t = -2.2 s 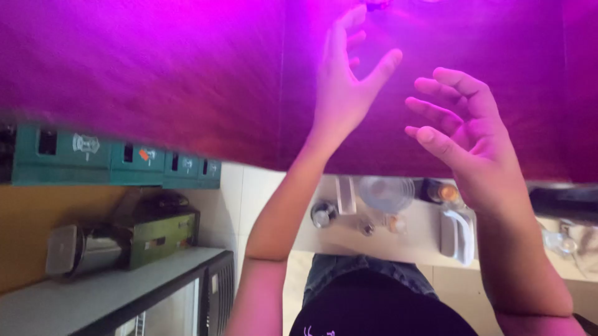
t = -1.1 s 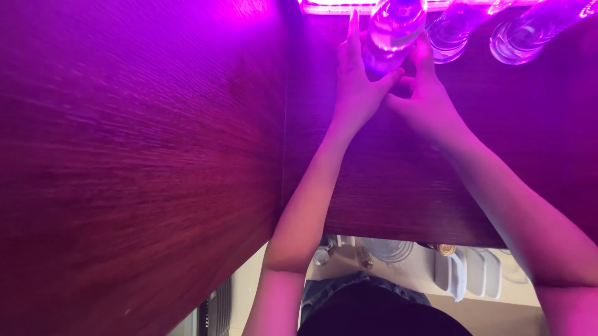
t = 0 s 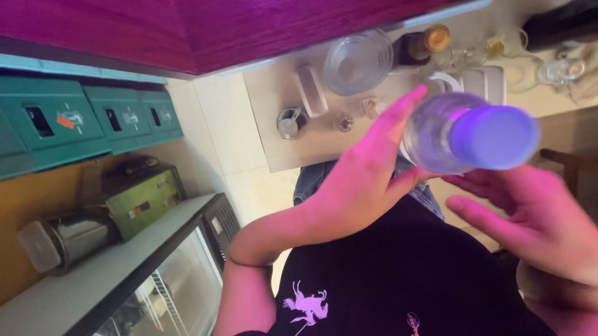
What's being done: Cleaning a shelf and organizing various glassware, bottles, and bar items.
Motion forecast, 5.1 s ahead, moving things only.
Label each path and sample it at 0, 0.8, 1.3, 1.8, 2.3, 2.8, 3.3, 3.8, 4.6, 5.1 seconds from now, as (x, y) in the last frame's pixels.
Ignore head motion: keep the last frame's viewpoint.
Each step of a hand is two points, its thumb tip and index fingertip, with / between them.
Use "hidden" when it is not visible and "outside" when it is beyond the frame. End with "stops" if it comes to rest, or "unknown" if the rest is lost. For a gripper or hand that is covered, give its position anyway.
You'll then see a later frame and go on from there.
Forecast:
clear plastic water bottle with blue cap: (460, 133) (423, 116) (418, 96) (468, 78) stops
left hand: (434, 174)/(411, 88) (403, 136)/(408, 95) (408, 119)/(393, 89) (425, 148)/(416, 108) outside outside unknown
right hand: (461, 209)/(451, 152) (418, 142)/(425, 101) (417, 133)/(421, 91) (504, 204)/(464, 140) (586, 109)/outside unknown

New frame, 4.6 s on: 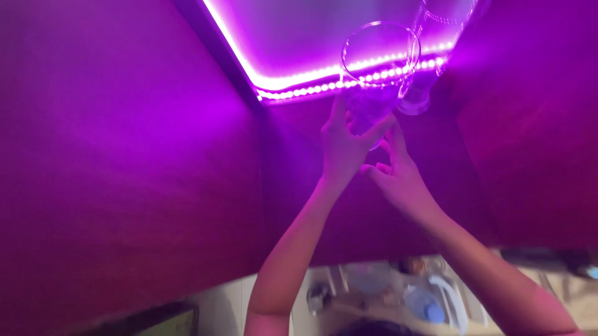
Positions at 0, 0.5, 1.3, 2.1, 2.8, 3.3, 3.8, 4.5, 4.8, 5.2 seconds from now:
tall clear beer glass: (376, 84) (403, 252) outside outside outside outside outside outside outside outside
folded beige cleaning cloth: (570, 285) (570, 285) (570, 285) (570, 285) (570, 285) (570, 285) outside outside stops
left hand: (391, 119)/(358, 82) (422, 274)/(386, 211) outside outside outside outside outside outside outside outside
right hand: (364, 168)/(396, 116) (402, 314)/(426, 265) outside outside outside outside outside outside outside outside

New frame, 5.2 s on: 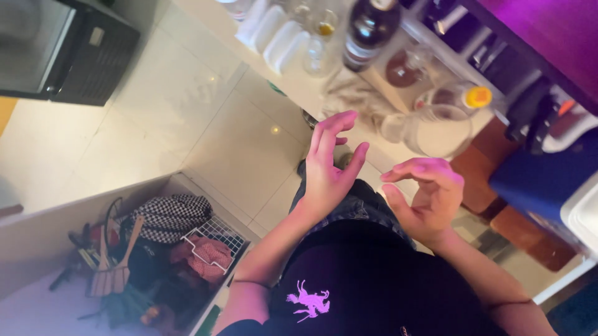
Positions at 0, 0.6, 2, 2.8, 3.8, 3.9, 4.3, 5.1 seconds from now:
left hand: (366, 147)/(353, 114) (247, 105)/(228, 72) outside unknown
right hand: (385, 187)/(420, 169) (290, 92)/(308, 67) outside outside outside outside outside (249, 8)/outside

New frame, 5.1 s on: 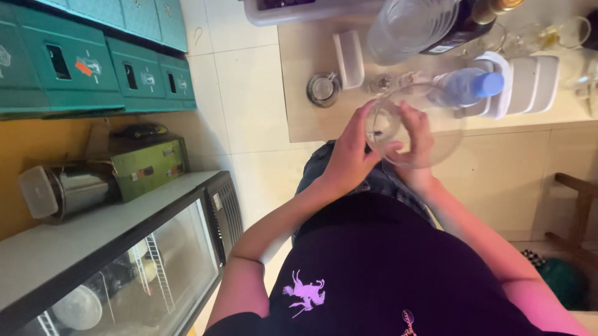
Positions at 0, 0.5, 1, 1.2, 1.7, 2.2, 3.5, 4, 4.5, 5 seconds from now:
tall clear beer glass: (406, 125) (384, 120) (380, 111) (381, 111) (378, 104) (331, 121) stops
left hand: (399, 149)/(375, 102) (384, 131)/(364, 96) (384, 126)/(359, 93) (383, 139)/(354, 97) (377, 161)/(363, 119) (387, 209)/(407, 182) outside outside outside/(587, 103) (575, 93)/(548, 83)
right hand: (387, 139)/(403, 107) (364, 127)/(382, 100) (366, 125)/(383, 95) (366, 123)/(384, 97) (370, 126)/(387, 100) (410, 155)/(418, 139) outside outside outside outside

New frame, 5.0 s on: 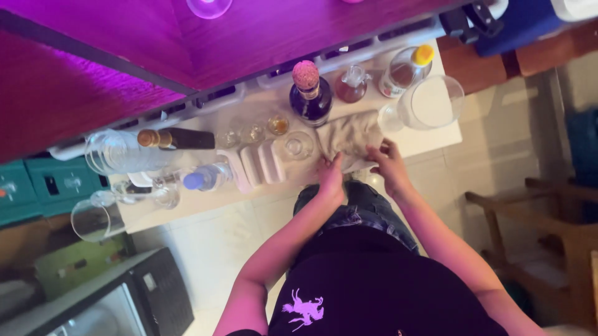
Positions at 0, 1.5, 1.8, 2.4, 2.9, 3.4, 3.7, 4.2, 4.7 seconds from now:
folded beige cleaning cloth: (351, 138) (196, 241) (128, 262) (26, 269) outside outside (0, 169) (1, 172) outside
left hand: (342, 152)/(329, 146) (190, 275)/(161, 276) (112, 305)/(92, 308) outside outside (48, 201)/(18, 174) (45, 197)/(19, 171) (35, 197)/(12, 171) (20, 144)/outside
right hand: (370, 147)/(376, 139) (235, 224)/(223, 193) (178, 234)/(147, 226) (82, 229)/(86, 240) outside (14, 204)/outside (21, 202)/outside (23, 203)/outside (18, 158)/outside

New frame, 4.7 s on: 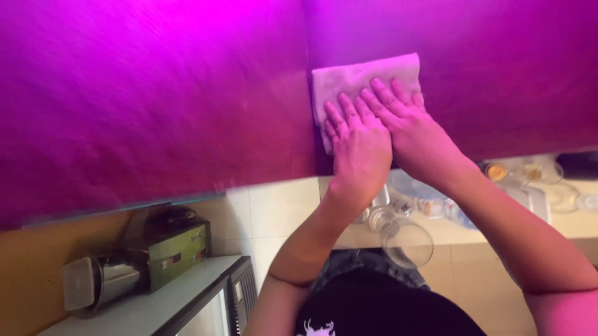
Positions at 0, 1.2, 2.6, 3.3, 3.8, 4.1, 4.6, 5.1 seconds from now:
folded beige cleaning cloth: (367, 97) outside (389, 124) (467, 118) (500, 79) (502, 56) (485, 8) outside
left hand: (375, 121)/(356, 95) (351, 11)/outside (397, 148)/(388, 113) (464, 160)/(462, 114) (499, 124)/(492, 73) (506, 108)/(500, 50) (488, 43)/(486, 0) (489, 1)/outside
right hand: (381, 134)/(364, 94) (357, 18)/outside (402, 170)/(394, 125) (488, 169)/(489, 116) (525, 120)/(525, 63) (518, 95)/(520, 34) (498, 42)/outside (501, 17)/outside

